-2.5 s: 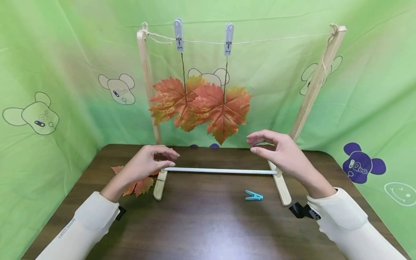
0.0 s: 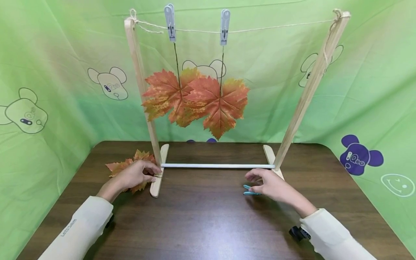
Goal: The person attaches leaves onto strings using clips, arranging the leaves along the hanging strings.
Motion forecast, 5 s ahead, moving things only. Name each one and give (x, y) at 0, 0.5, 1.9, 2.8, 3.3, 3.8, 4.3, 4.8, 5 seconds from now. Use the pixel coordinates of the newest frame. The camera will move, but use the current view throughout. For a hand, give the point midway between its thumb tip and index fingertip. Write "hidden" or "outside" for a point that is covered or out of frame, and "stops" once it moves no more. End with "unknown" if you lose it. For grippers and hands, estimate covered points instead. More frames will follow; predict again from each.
orange artificial maple leaf: (131, 172) (131, 172) (131, 172) (131, 188) (133, 191) (138, 193) (144, 199) (148, 204) (150, 206)
turquoise clothespin: (251, 191) (250, 190) (249, 189) (250, 185) (250, 180) (251, 173) (252, 166) (254, 159) (255, 156)
left hand: (170, 176) (169, 175) (168, 175) (170, 176) (174, 176) (183, 179) (192, 179) (201, 176) (204, 175)
right hand: (257, 185) (259, 187) (256, 190) (257, 186) (258, 181) (259, 174) (260, 168) (261, 160) (263, 157)

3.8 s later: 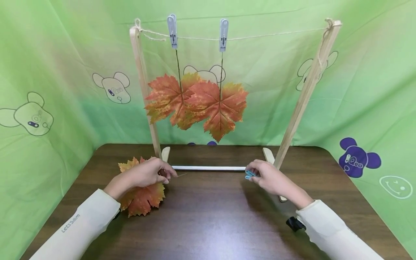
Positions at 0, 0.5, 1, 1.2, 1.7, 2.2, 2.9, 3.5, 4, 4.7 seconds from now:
orange artificial maple leaf: (142, 191) (149, 193) (156, 191) (158, 191) (167, 187) (186, 182) (216, 171) (240, 160) (254, 148) (269, 130)
turquoise clothespin: (250, 174) (251, 167) (252, 160) (254, 157) (257, 149) (262, 137) (270, 118) (279, 98) (286, 82) (293, 57)
left hand: (183, 180) (193, 180) (202, 177) (204, 176) (209, 164) (224, 154) (244, 136) (266, 121) (275, 106) (289, 86)
right hand: (258, 175) (260, 169) (260, 162) (262, 158) (265, 148) (271, 133) (281, 115) (291, 93) (296, 76) (305, 48)

